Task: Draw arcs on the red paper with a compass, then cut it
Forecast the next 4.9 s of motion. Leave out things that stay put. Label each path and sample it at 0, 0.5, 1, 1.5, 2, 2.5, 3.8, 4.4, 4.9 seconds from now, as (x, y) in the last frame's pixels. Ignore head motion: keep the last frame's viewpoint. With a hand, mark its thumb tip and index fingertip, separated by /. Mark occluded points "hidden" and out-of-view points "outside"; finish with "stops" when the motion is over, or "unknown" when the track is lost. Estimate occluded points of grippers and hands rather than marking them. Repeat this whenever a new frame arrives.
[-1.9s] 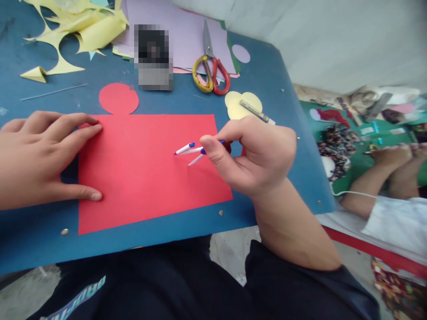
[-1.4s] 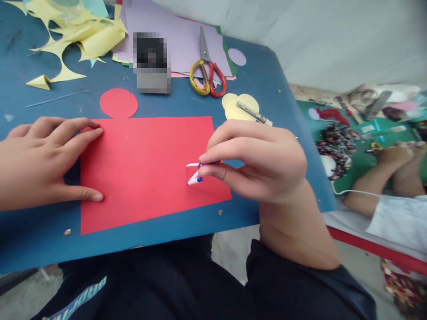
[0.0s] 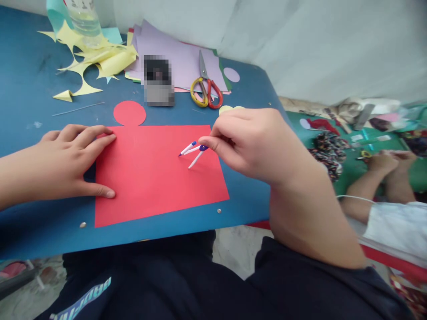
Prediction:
white and blue drawing compass: (196, 150) (206, 167) (187, 171) (202, 176) (204, 166) (203, 175) (195, 153) (188, 160) (196, 176)
left hand: (110, 180)/(109, 136) (103, 178)/(110, 135) (105, 178)/(109, 133) (117, 175)/(111, 133) (114, 180)/(111, 132) (112, 179)/(111, 131) (114, 183)/(112, 132) (115, 178)/(112, 132) (120, 173)/(112, 135)
right hand: (205, 137)/(216, 147) (217, 157)/(229, 174) (189, 148)/(206, 168) (213, 161)/(239, 182) (212, 140)/(239, 156) (211, 156)/(244, 172) (185, 131)/(188, 144) (183, 155)/(174, 155) (222, 172)/(203, 186)

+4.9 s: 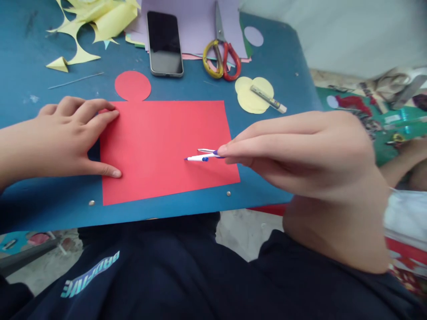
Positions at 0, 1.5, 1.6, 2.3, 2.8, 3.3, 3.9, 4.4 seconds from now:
white and blue drawing compass: (206, 155) (223, 145) (219, 150) (205, 128) (190, 148) (221, 141) (195, 138) (211, 154)
right hand: (238, 149)/(214, 165) (244, 143)/(270, 167) (238, 148)/(265, 175) (214, 96)/(229, 119) (202, 142)/(216, 164) (238, 121)/(250, 131) (201, 135)/(202, 150) (231, 143)/(231, 160)

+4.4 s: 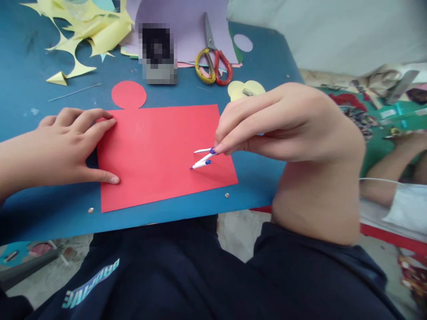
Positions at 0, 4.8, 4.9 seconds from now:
white and blue drawing compass: (206, 157) (264, 100) (283, 87)
right hand: (223, 146)/(225, 162) (245, 86)/(254, 89) (255, 64)/(263, 73)

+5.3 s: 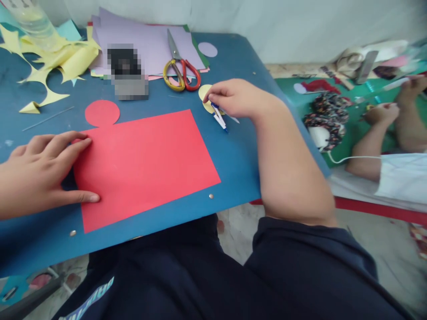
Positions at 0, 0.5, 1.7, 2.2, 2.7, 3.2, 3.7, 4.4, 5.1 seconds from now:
red paper sheet: (145, 167) (145, 167) (147, 173) (137, 201) (155, 217) (134, 181) (132, 182) (132, 189) (134, 183)
left hand: (91, 178)/(86, 139) (95, 186)/(88, 142) (100, 190)/(92, 143) (81, 173)/(85, 155) (70, 171)/(93, 169) (71, 157)/(77, 155) (81, 159)/(85, 160) (87, 160)/(92, 161) (85, 157)/(88, 162)
right hand: (206, 100)/(205, 105) (191, 109)/(190, 107) (176, 154)/(157, 139) (184, 200)/(156, 182) (169, 144)/(170, 132) (185, 163)/(162, 124) (181, 157)/(164, 122) (170, 147)/(169, 115) (178, 143)/(169, 132)

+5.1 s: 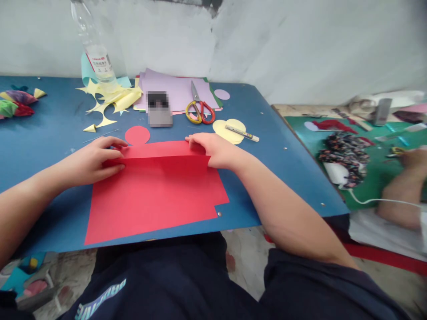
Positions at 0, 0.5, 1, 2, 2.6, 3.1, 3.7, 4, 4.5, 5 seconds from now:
red paper sheet: (155, 191) (153, 190) (155, 191) hidden (137, 182) (136, 174) (145, 174) (147, 168) (137, 184) (147, 173)
red paper sheet: (163, 150) (165, 149) (219, 191) (162, 125) (201, 170) (198, 171) (193, 161) (190, 154) (186, 143) (186, 143)
scissors with red and yellow handles: (198, 104) (198, 104) (198, 104) (198, 104) (198, 104) (198, 104) (198, 104) (198, 104) (195, 103) (210, 93)
right hand: (194, 162)/(188, 153) (195, 163)/(187, 149) (190, 159)/(185, 158) (184, 157)/(175, 144) (186, 151)/(180, 136) (186, 148)/(176, 135) (146, 125)/(158, 104) (150, 124)/(165, 106) (194, 119)/(200, 114) (194, 100)/(207, 103)

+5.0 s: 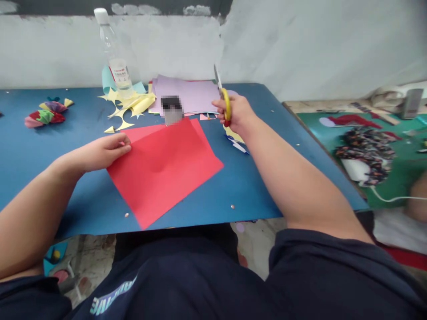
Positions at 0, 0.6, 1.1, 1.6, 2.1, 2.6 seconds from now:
red paper sheet: (163, 169) (179, 149) (177, 146) (141, 99) (159, 98) (145, 103)
scissors with red and yellow handles: (222, 94) (208, 130) (221, 131) (210, 152) (203, 161) (200, 158)
left hand: (136, 151)/(126, 153) (161, 166)/(161, 162) (169, 152)/(167, 152) (150, 131)/(117, 92) (158, 150)/(121, 106) (156, 157)/(118, 108)
right hand: (206, 100)/(219, 103) (213, 139)/(200, 139) (226, 135)/(204, 142) (213, 170)/(192, 158) (201, 185)/(187, 166) (201, 185)/(186, 167)

